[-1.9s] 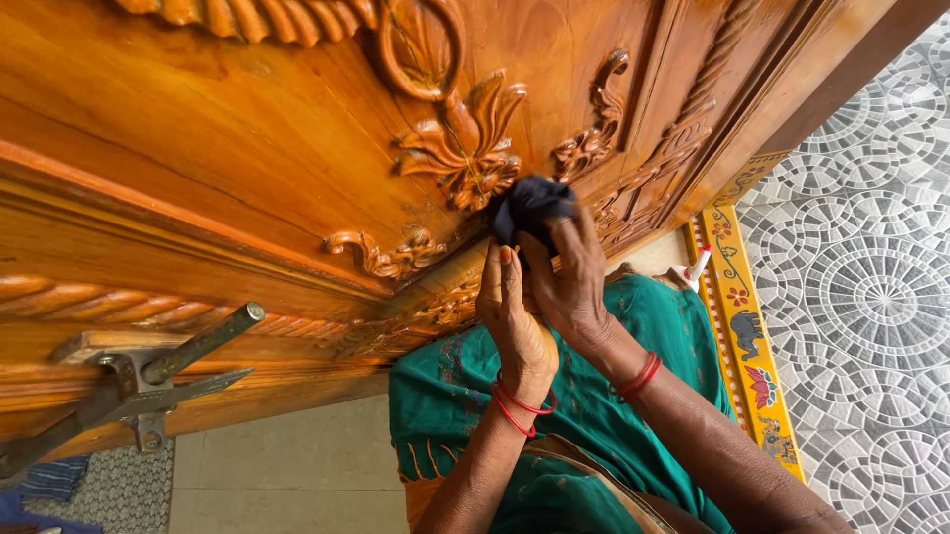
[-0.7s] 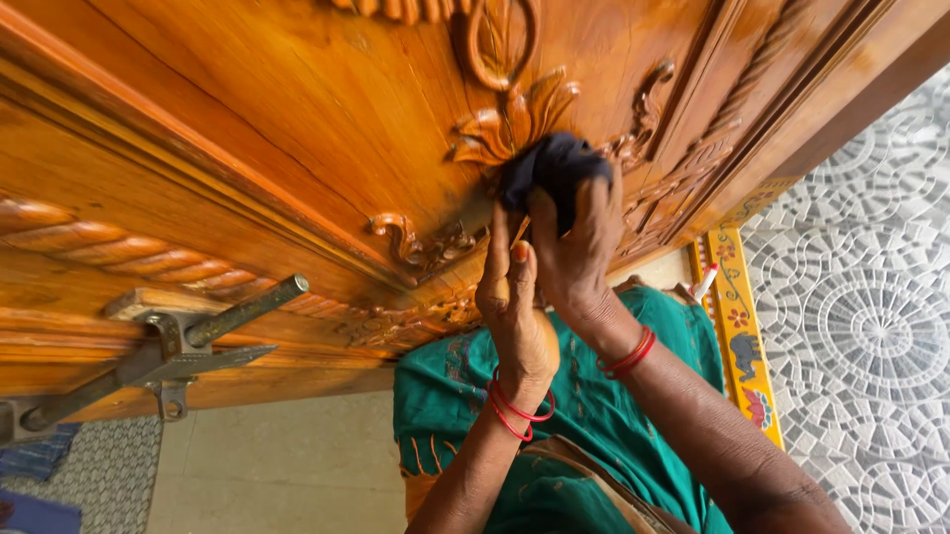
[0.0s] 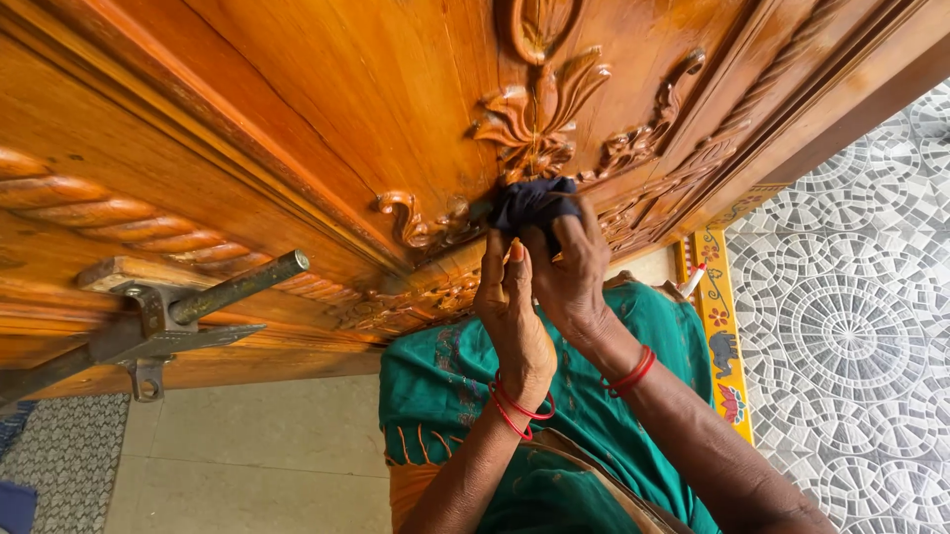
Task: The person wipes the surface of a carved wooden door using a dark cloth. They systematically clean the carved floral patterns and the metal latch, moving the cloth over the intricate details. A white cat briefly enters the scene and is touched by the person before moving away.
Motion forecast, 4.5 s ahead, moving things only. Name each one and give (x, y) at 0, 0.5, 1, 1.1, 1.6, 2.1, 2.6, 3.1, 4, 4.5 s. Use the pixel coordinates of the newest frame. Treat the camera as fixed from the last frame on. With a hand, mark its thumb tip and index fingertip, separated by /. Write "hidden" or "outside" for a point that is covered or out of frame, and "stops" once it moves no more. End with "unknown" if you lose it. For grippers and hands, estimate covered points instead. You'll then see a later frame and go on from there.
dark navy cloth: (534, 208) (521, 215) (556, 206) (550, 193) (559, 118) (522, 129) (527, 72) outside outside hidden
left hand: (520, 249)/(498, 213) (519, 246)/(490, 209) (534, 219)/(524, 191) (519, 201)/(505, 170) (541, 128)/(565, 74) (511, 134)/(523, 84) (542, 99)/(554, 18) (497, 23)/outside outside unknown
right hand: (526, 224)/(548, 224) (524, 249)/(526, 232) (563, 297)/(553, 215) (576, 315)/(554, 238) (612, 331)/(597, 324) (604, 328)/(591, 327) (602, 327)/(589, 325) (579, 320)/(559, 290) outside unknown

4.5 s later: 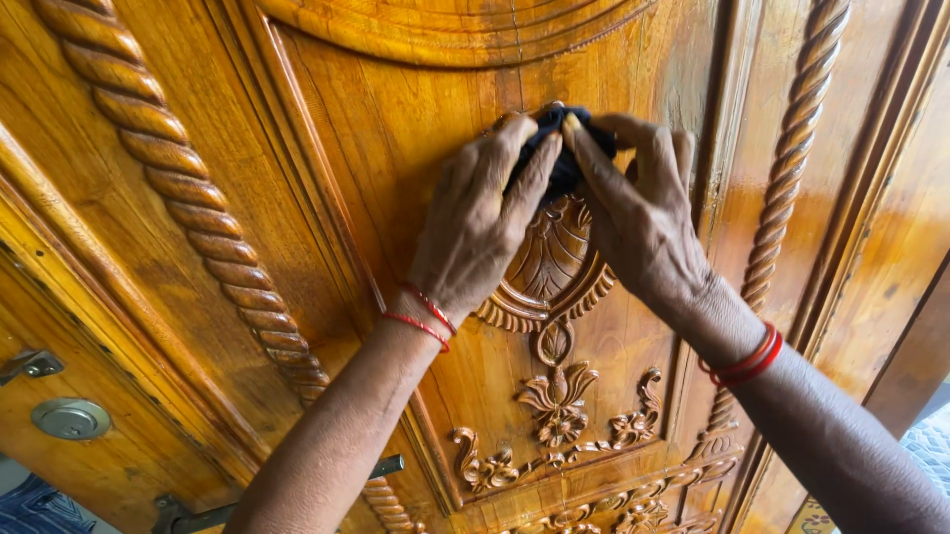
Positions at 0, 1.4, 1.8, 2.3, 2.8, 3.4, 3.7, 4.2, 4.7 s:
dark navy cloth: (558, 148) (552, 190) (573, 231) (572, 201) (556, 206) (570, 212) (571, 265) (602, 257) (625, 202)
left hand: (516, 186)/(553, 135) (519, 237)/(535, 189) (540, 270)/(559, 227) (535, 246)/(552, 199) (526, 231)/(528, 194) (539, 244)/(536, 205) (538, 299)/(548, 260) (570, 299)/(575, 252) (583, 244)/(601, 196)
right hand: (577, 167)/(564, 120) (602, 214)/(558, 169) (621, 260)/(579, 213) (607, 225)/(588, 175) (576, 223)/(570, 177) (609, 227)/(579, 185) (607, 273)/(581, 240) (635, 271)/(609, 241) (654, 213)/(645, 180)

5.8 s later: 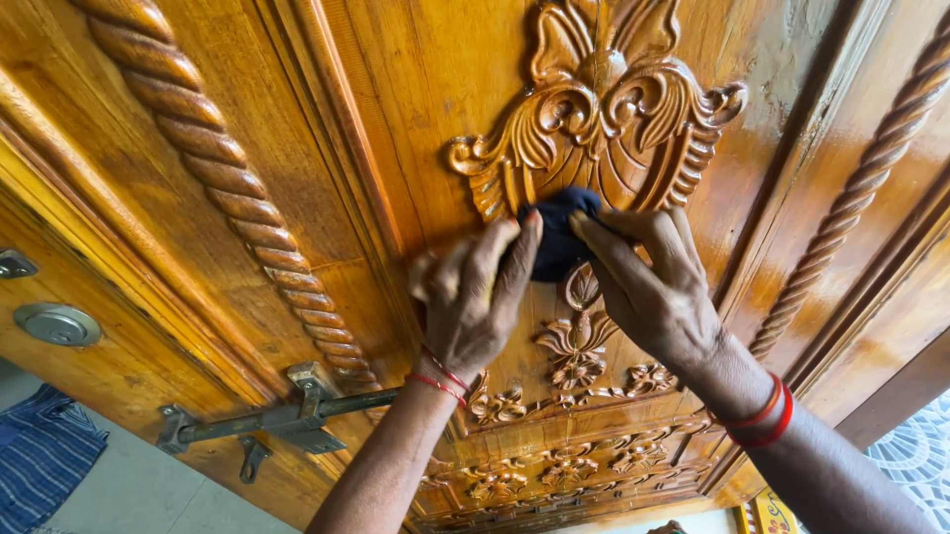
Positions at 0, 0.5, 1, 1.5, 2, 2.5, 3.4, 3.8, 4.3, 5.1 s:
dark navy cloth: (558, 231) (531, 236) (586, 266) (590, 294) (576, 334) (582, 347) (586, 348) (573, 380) (557, 373) (544, 362)
left hand: (512, 252)/(536, 226) (476, 291)/(505, 236) (542, 308)/(567, 266) (542, 340)/(568, 294) (536, 367)/(556, 323) (550, 369)/(569, 338) (553, 368)/(561, 347) (548, 394)/(558, 372) (531, 393)/(537, 372) (529, 399)/(530, 354)
right hand: (592, 250)/(578, 216) (578, 263)/(546, 219) (610, 274)/(607, 250) (626, 311)/(618, 287) (611, 349)/(597, 324) (614, 360)/(607, 339) (620, 362)/(613, 338) (590, 395)/(587, 375) (573, 385)/(566, 365) (574, 386)/(561, 353)

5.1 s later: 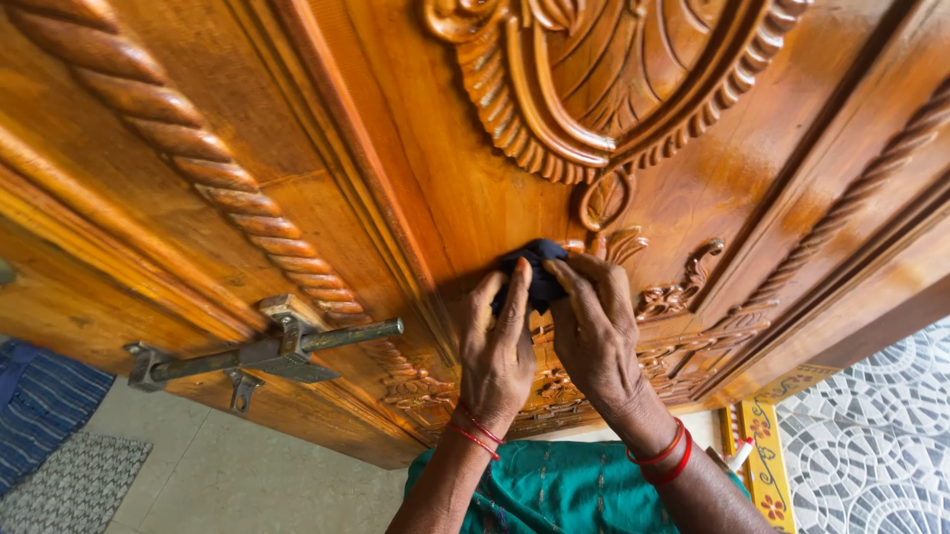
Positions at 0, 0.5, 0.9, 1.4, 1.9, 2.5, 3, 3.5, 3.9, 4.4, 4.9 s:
dark navy cloth: (537, 273) (565, 274) (572, 315) (575, 313) (577, 316) (575, 320) (598, 304) (584, 308) (577, 310) (580, 309) (573, 306)
left hand: (519, 315)/(521, 263) (542, 322)/(548, 274) (553, 352)/(566, 308) (560, 338)/(568, 304) (561, 337)/(571, 307) (562, 336)/(570, 307) (577, 333)/(591, 298) (566, 328)/(574, 304) (553, 329)/(557, 307) (564, 331)/(564, 309) (553, 329)/(555, 306)
right hand: (571, 299)/(559, 261) (601, 295)/(593, 263) (597, 328)/(594, 304) (598, 326)/(594, 306) (592, 327)/(596, 311) (588, 331)/(594, 317) (620, 312)/(624, 296) (609, 324)/(611, 306) (600, 323)/(601, 302) (605, 327)/(604, 304) (597, 323)/(597, 301)

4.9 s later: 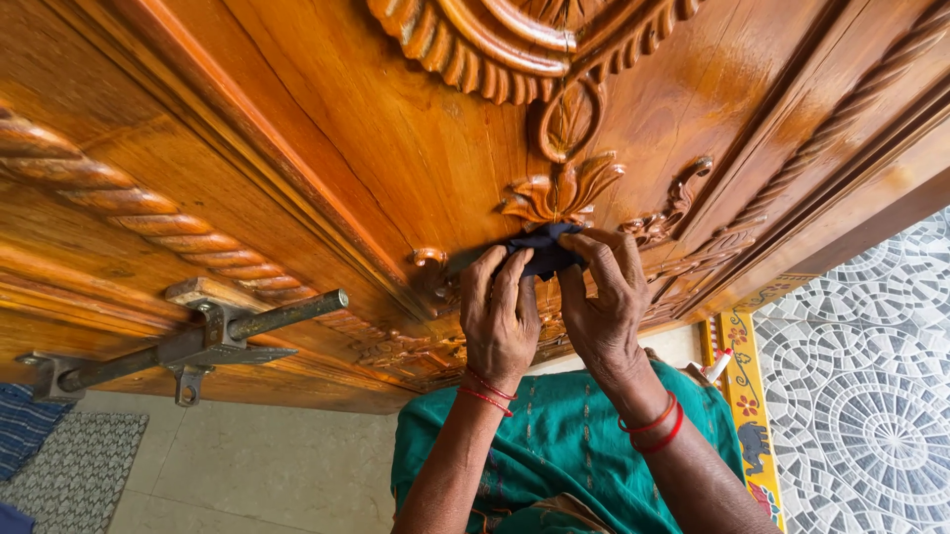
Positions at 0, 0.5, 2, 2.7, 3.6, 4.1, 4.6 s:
dark navy cloth: (543, 249) (521, 247) (531, 276) (533, 273) (565, 268) (588, 260) (551, 267)
left hand: (524, 278)/(522, 252) (506, 282)/(497, 254) (525, 309)/(518, 278) (523, 315)/(517, 272) (543, 309)/(535, 262) (574, 298)/(572, 260) (532, 303)/(522, 265)
right hand: (572, 266)/(570, 242) (555, 267)/(549, 240) (560, 289)/(554, 263) (561, 284)/(559, 262) (587, 274)/(590, 251) (613, 269)/(612, 241) (576, 278)/(580, 255)

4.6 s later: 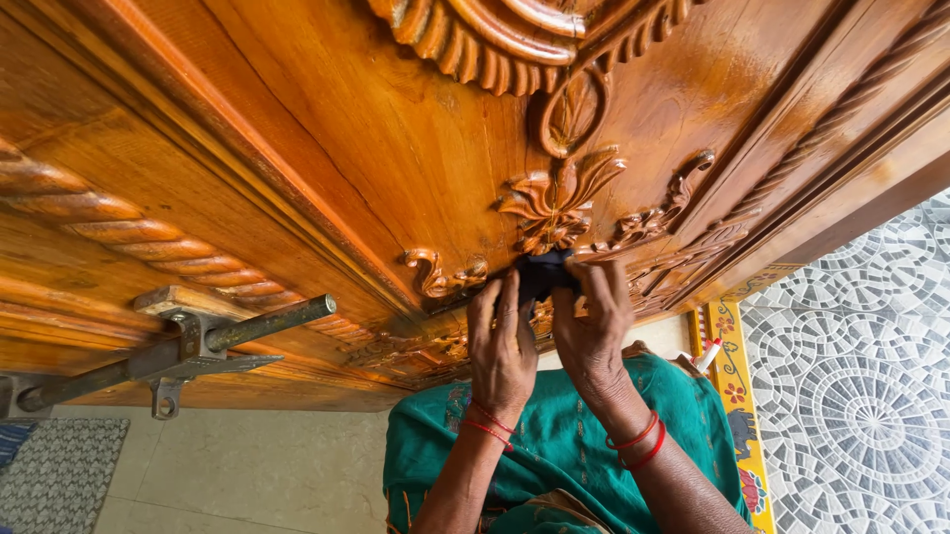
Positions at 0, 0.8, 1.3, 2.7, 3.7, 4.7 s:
dark navy cloth: (542, 274) (570, 264) (577, 264) (594, 274) (557, 293) (661, 263)
left hand: (523, 311)/(512, 273) (554, 297)/(556, 271) (557, 301)/(559, 267) (573, 292)/(573, 271) (533, 306)/(532, 292) (649, 273)/(648, 260)
right hand: (568, 286)/(571, 262) (597, 275)/(596, 250) (603, 270)/(601, 245) (617, 285)/(621, 263) (577, 299)/(577, 278) (690, 260)/(694, 244)

